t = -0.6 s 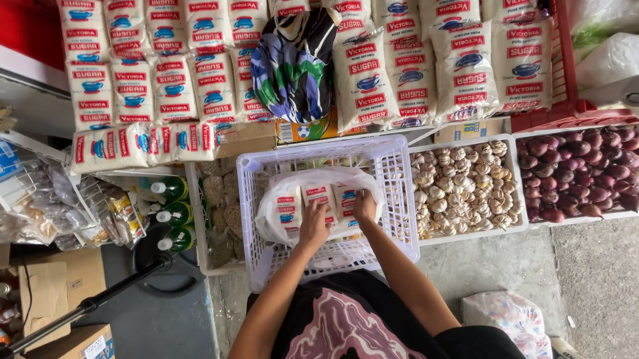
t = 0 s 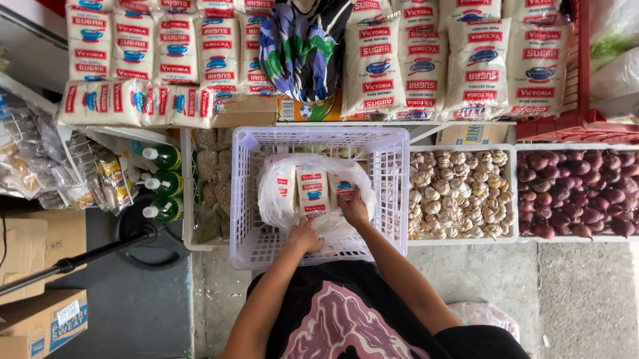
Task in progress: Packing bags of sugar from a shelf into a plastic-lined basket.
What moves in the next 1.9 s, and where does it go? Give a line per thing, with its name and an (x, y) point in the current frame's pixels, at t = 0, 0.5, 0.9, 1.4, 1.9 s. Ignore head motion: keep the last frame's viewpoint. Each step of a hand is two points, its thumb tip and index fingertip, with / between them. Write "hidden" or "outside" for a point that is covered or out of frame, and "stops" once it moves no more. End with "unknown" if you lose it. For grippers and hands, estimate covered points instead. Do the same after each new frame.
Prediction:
Victoria sugar bag: (313, 193) (313, 193) (325, 183) (325, 176) (322, 172)
white plastic liner bag: (316, 197) (318, 198) (326, 193) (325, 191) (323, 186)
left hand: (324, 240)/(313, 232) (328, 236)/(312, 216) (325, 237)/(319, 237) stops
right hand: (338, 195)/(358, 182) (334, 234)/(348, 203) (335, 227)/(321, 214) (339, 206)/(328, 197) (337, 217)/(331, 196)

